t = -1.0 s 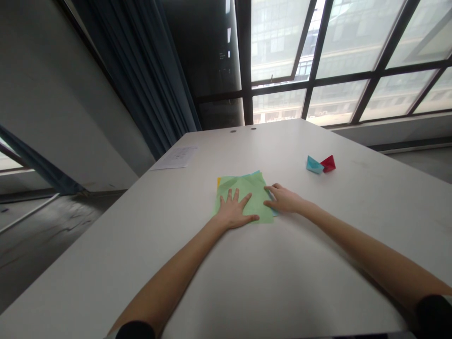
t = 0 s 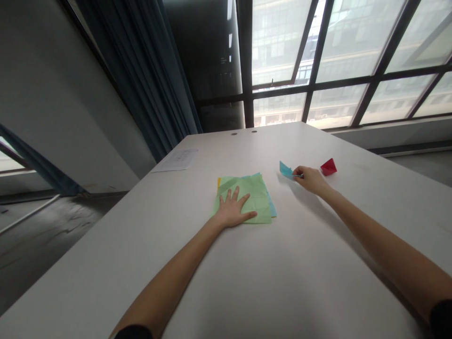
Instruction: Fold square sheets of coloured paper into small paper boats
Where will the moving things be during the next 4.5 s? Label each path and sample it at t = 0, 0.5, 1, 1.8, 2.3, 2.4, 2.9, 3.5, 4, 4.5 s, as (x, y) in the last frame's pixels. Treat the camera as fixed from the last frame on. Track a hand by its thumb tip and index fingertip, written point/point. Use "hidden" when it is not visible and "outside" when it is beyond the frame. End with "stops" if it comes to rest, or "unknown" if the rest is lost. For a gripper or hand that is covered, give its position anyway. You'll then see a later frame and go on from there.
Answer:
blue origami paper: (286, 171) (254, 190) (258, 197) (258, 198) (257, 197) (257, 200) (261, 204) (265, 202) stops
left hand: (256, 213)/(248, 195) (261, 194)/(258, 189) (263, 203)/(260, 192) (255, 203)/(256, 194) (252, 196)/(254, 193) (253, 197)/(256, 193) (257, 200)/(259, 194) (261, 207)/(261, 202) (257, 199)/(257, 199) (246, 183)/(244, 186)
right hand: (296, 177)/(294, 176) (263, 200)/(262, 194) (265, 200)/(261, 198) (273, 186)/(272, 189) (274, 187)/(272, 191) (272, 184)/(270, 189) (269, 198)/(263, 191) (275, 195)/(261, 194) (276, 196)/(265, 193) (277, 199)/(267, 195)

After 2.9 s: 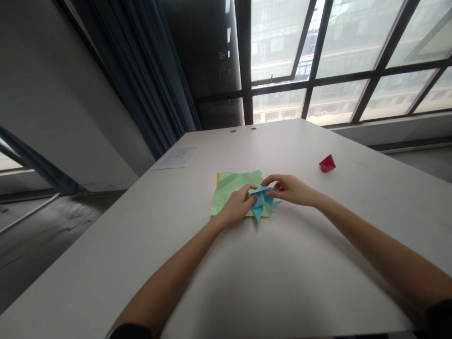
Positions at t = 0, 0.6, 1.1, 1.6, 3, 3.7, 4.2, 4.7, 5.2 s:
blue origami paper: (261, 200) (266, 198) (264, 197) (264, 196) (264, 195) (269, 197) (265, 192) (255, 182) (250, 183)
left hand: (257, 196)/(259, 191) (261, 204)/(261, 198) (257, 195)/(257, 196) (245, 179)/(243, 183) (259, 187)/(257, 186) (258, 185)/(261, 192) (255, 186)/(256, 190) (243, 179)/(242, 179) (244, 184)/(239, 178)
right hand: (269, 194)/(263, 187) (275, 191)/(261, 190) (276, 192)/(265, 189) (277, 195)/(267, 191) (268, 189)/(262, 192) (267, 191)/(264, 187) (268, 181)/(268, 182) (269, 179)/(272, 181) (268, 186)/(267, 166)

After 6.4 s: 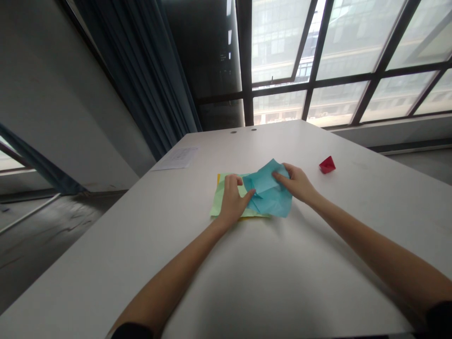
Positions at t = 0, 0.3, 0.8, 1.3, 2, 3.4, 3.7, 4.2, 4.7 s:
blue origami paper: (269, 190) (270, 190) (269, 186) (265, 183) (256, 181) (245, 193) (246, 189) stops
red origami paper: (327, 166) (327, 166) (327, 166) (327, 166) (327, 166) (327, 166) (327, 166) (327, 161) (290, 163)
left hand: (252, 190)/(244, 186) (256, 193)/(253, 193) (236, 183)/(237, 183) (230, 179)/(230, 180) (235, 175)/(228, 164) (230, 196)/(237, 195) (247, 204)/(244, 194) (252, 208)/(246, 190) (252, 208)/(246, 191)
right hand: (274, 174)/(274, 176) (276, 172)/(275, 173) (278, 169)/(277, 168) (280, 169)/(279, 168) (277, 173)/(283, 164) (261, 211)/(259, 193) (264, 210)/(261, 191) (311, 174)/(317, 168) (296, 170)/(293, 172)

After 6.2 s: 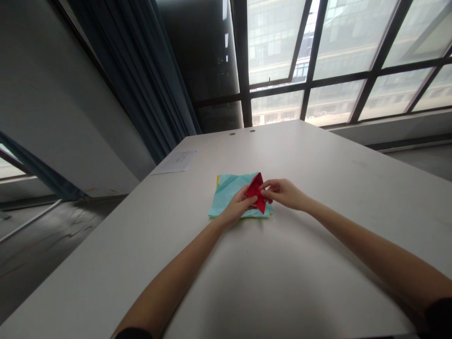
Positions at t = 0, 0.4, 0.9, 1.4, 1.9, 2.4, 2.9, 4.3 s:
red origami paper: (257, 192) (254, 191) (247, 186) (247, 185) (254, 197) (258, 196) (261, 204) (254, 209)
left hand: (259, 197)/(260, 188) (254, 192)/(254, 185) (244, 187)/(246, 187) (242, 187)/(243, 186) (253, 192)/(249, 192) (258, 197)/(252, 187) (254, 202)/(256, 189) (249, 198)/(252, 203)
right hand: (262, 194)/(260, 194) (265, 194)/(263, 195) (264, 194)/(267, 196) (273, 188)/(274, 191) (263, 198)/(258, 193) (261, 195)/(260, 193) (265, 195)/(263, 197) (261, 199)/(259, 202)

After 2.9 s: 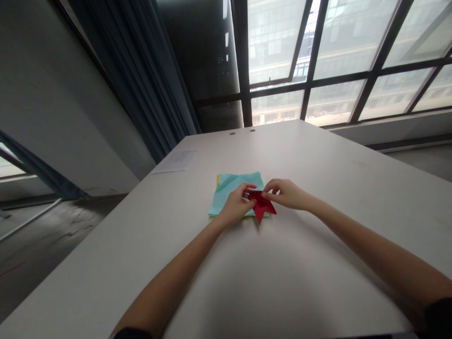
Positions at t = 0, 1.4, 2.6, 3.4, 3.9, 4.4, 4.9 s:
red origami paper: (261, 203) (255, 208) (257, 194) (253, 197) (255, 196) (255, 190) (257, 194)
left hand: (254, 202)/(256, 189) (249, 198)/(252, 203) (252, 202)/(253, 194) (249, 194)/(248, 191) (256, 196)/(253, 191) (253, 201)/(253, 189) (256, 199)/(257, 192)
right hand: (265, 195)/(263, 197) (261, 199)/(258, 202) (263, 188)/(263, 173) (264, 203)/(258, 173) (265, 197)/(257, 186) (267, 192)/(263, 184) (263, 193)/(258, 188)

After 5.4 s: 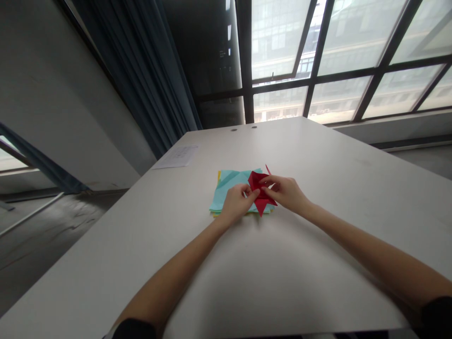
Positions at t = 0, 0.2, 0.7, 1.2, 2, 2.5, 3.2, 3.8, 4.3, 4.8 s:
red origami paper: (261, 191) (261, 189) (255, 185) (255, 184) (254, 185) (248, 184) (246, 185) (260, 191) stops
left hand: (257, 192)/(251, 200) (252, 191)/(250, 197) (250, 185)/(248, 189) (250, 183)/(245, 189) (248, 184)/(246, 187) (248, 190)/(251, 190) (245, 187)/(247, 184) (254, 195)/(253, 194) (246, 184)/(240, 182) (247, 183)/(244, 184)
right hand: (266, 189)/(260, 185) (267, 187)/(262, 184) (269, 188)/(260, 185) (267, 188)/(261, 182) (262, 197)/(264, 173) (267, 196)/(262, 178) (266, 198)/(256, 181) (271, 188)/(262, 181) (271, 177)/(267, 181) (270, 177)/(267, 182)

